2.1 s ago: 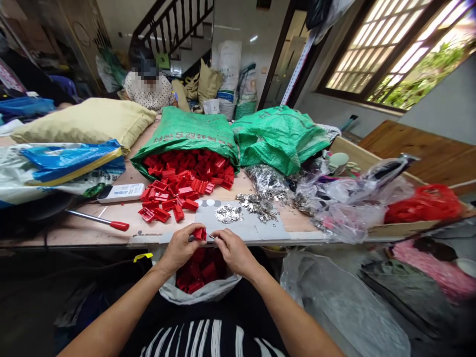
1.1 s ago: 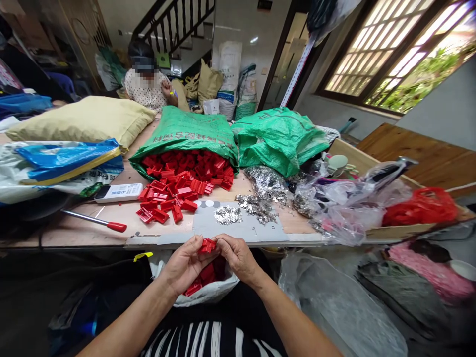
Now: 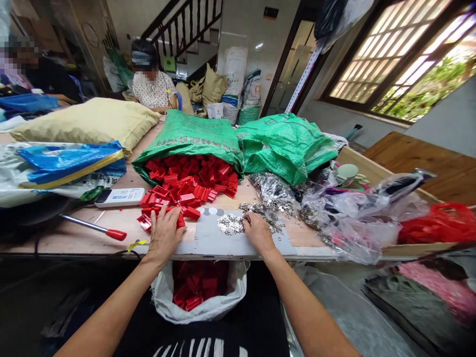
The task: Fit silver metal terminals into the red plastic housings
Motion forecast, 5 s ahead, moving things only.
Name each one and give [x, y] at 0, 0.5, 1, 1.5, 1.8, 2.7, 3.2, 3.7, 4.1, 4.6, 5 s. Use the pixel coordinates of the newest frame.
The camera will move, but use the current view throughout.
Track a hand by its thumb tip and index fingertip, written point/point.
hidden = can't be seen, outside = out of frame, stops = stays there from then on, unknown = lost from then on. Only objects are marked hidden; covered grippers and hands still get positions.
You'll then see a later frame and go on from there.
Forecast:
red plastic housing: [180, 220] [179, 225] [185, 227] [192, 240] [201, 249] [205, 256] [203, 257] [206, 261] [209, 271] [211, 268] [209, 262]
small yellow-handled screwdriver: hidden [256, 227] [260, 239] [252, 241] [230, 246] [226, 258] [222, 256] [229, 257] [228, 263] [228, 260] [240, 250]
silver metal terminal: hidden hidden hidden [239, 237] [213, 244] [214, 252] [211, 252] hidden hidden hidden hidden
left hand: [183, 225]/[182, 209] [178, 229]/[181, 216] [186, 234]/[187, 225] [189, 234]/[197, 236] [198, 238]/[208, 242] [211, 263]/[209, 248] [210, 263]/[206, 249] [210, 267]/[210, 250] [215, 275]/[216, 258] [215, 275]/[215, 258] [210, 268]/[208, 252]
right hand: [246, 220]/[243, 217] [251, 227]/[247, 226] [253, 237]/[250, 236] [240, 236]/[240, 237] [217, 245]/[216, 245] [218, 259]/[215, 259] [216, 254]/[211, 260] [214, 258]/[220, 257] [213, 265]/[223, 262] [220, 268]/[221, 260] [229, 250]/[228, 246]

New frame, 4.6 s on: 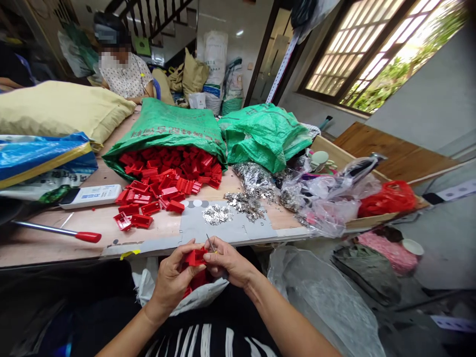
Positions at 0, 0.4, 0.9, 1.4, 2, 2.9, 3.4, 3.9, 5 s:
red plastic housing: [196, 258] [194, 253] [189, 250] [188, 245] [186, 246] [187, 245] [186, 240] [192, 245] [187, 233]
small yellow-handled screwdriver: [213, 248] [226, 238] [231, 228] [234, 220] [232, 220] [229, 221] [210, 240] hidden [212, 232]
silver metal terminal: hidden hidden hidden hidden hidden hidden [202, 241] [195, 256] hidden
left hand: [201, 264]/[201, 248] [197, 258]/[194, 243] [192, 255]/[188, 241] [191, 248]/[187, 237] [191, 247]/[186, 237] [191, 247]/[187, 237] [189, 241]/[187, 223] [196, 246]/[198, 230] [194, 241]/[191, 229]
right hand: [206, 257]/[208, 249] [215, 239]/[215, 235] [235, 215]/[233, 215] [229, 221]/[229, 220] [225, 223]/[224, 224] [223, 223]/[223, 222] [205, 243]/[203, 240] [206, 255]/[199, 257] [210, 237]/[202, 228]

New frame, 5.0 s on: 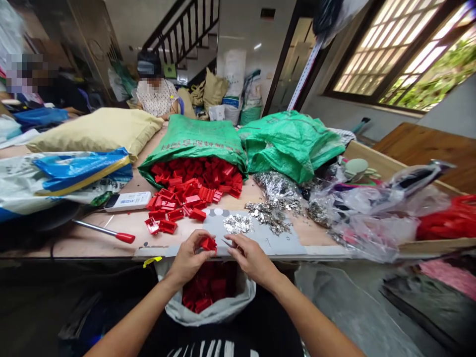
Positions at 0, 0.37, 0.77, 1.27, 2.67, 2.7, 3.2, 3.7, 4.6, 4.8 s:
red plastic housing: [209, 244] [210, 245] [209, 246] [209, 248] [206, 258] [206, 258] hidden hidden hidden hidden
red plastic housing: [167, 227] [167, 227] [167, 227] [167, 227] [167, 227] [167, 227] [167, 227] [170, 229] [180, 231] [195, 242]
left hand: [215, 253]/[212, 239] [213, 253]/[217, 239] [212, 254]/[216, 241] [213, 255]/[215, 243] [202, 251]/[204, 249] [202, 251]/[204, 250] [208, 282]/[215, 276] [172, 240]/[172, 225] [185, 235]/[181, 224] [187, 241]/[194, 234]
right hand: [231, 250]/[223, 240] [226, 253]/[222, 250] [226, 255]/[220, 253] [222, 256]/[218, 252] [215, 261]/[206, 252] [215, 261]/[206, 252] [243, 237]/[238, 235] [279, 235]/[279, 235] [282, 235]/[278, 228] [273, 235]/[268, 230]

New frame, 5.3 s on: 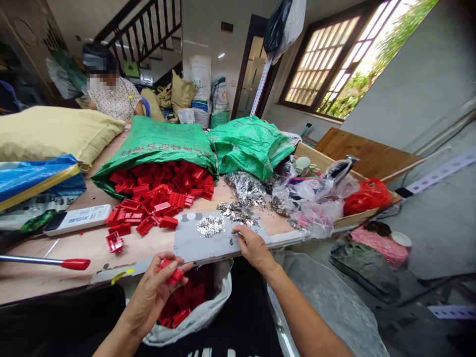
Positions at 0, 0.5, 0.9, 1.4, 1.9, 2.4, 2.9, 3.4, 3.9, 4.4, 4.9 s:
red plastic housing: [171, 272] [181, 265] [186, 264] [185, 267] [187, 267] [190, 275] [191, 274] [181, 263] [180, 261] [177, 258] [176, 253]
small yellow-handled screwdriver: hidden hidden [229, 249] [210, 264] [216, 256] [210, 262] [209, 262] [222, 234] [220, 231] [219, 227] [210, 243]
silver metal terminal: hidden hidden [212, 251] [197, 261] hidden hidden hidden hidden hidden hidden hidden
left hand: [177, 262]/[173, 256] [182, 264]/[182, 247] [191, 271]/[185, 255] [192, 274]/[189, 256] [191, 274]/[187, 256] [197, 279]/[197, 263] [197, 280]/[192, 264] [186, 269]/[179, 257] [187, 266]/[180, 255] [186, 260]/[179, 249] [180, 251]/[178, 235]
right hand: [241, 238]/[232, 234] [233, 241]/[232, 242] [215, 249]/[216, 250] [200, 265]/[197, 267] [201, 257]/[202, 259] [197, 270]/[205, 264] [201, 274]/[202, 266] [212, 234]/[211, 236] [212, 230]/[211, 232] [210, 226]/[212, 226] [195, 245]/[196, 246]

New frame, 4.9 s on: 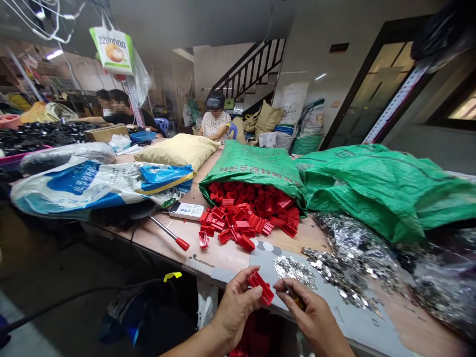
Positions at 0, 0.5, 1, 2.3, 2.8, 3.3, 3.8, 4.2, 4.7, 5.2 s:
red plastic housing: [260, 288] [257, 284] [261, 290] [255, 285] [254, 285] [255, 290] [265, 304] [261, 306] [259, 306] [258, 317]
silver metal terminal: [277, 290] [274, 292] [270, 309] hidden hidden hidden hidden hidden hidden hidden
left hand: [263, 288]/[258, 267] [256, 280]/[255, 264] [263, 292]/[261, 271] [258, 297]/[264, 279] [253, 292]/[263, 281] [260, 302]/[261, 286] [263, 295]/[261, 298] [257, 294]/[264, 296] [254, 292]/[263, 297] [260, 309]/[252, 315]
right hand: [277, 289]/[276, 291] [276, 291]/[275, 294] [273, 311]/[270, 312] [272, 304]/[265, 299] [270, 301]/[263, 300] [282, 311]/[274, 302] [276, 323]/[264, 293] [274, 321]/[263, 297] [274, 321]/[263, 295] [283, 308]/[269, 306]

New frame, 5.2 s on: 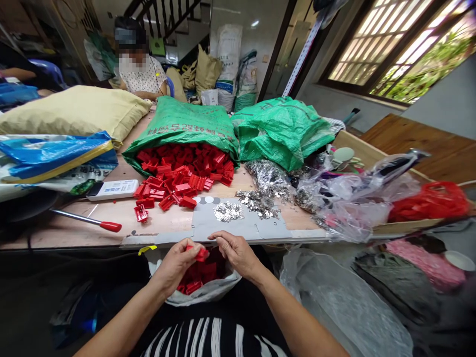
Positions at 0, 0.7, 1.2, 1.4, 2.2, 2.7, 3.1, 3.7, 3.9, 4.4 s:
red plastic housing: [188, 202] [188, 202] [191, 209] [191, 210] [203, 229] [202, 237] [203, 241] stops
small yellow-handled screwdriver: hidden hidden hidden hidden [263, 220] [232, 241] [227, 242] stops
silver metal terminal: hidden hidden hidden hidden [249, 215] [216, 239] stops
left hand: [201, 246]/[195, 253] [186, 212]/[192, 201] [188, 208]/[192, 206] [191, 212]/[194, 207] [198, 227]/[198, 220] [206, 243]/[204, 229] [207, 246]/[207, 234] [209, 248]/[211, 237] [208, 248]/[209, 236] [208, 248]/[207, 235]
right hand: [218, 238]/[210, 241] [264, 217]/[260, 214] [256, 211]/[256, 210] [257, 210]/[256, 210] [251, 215]/[251, 214] [220, 239]/[218, 240] [218, 241]/[213, 241] [220, 244]/[216, 247] [219, 245]/[215, 247] [218, 244]/[213, 244]

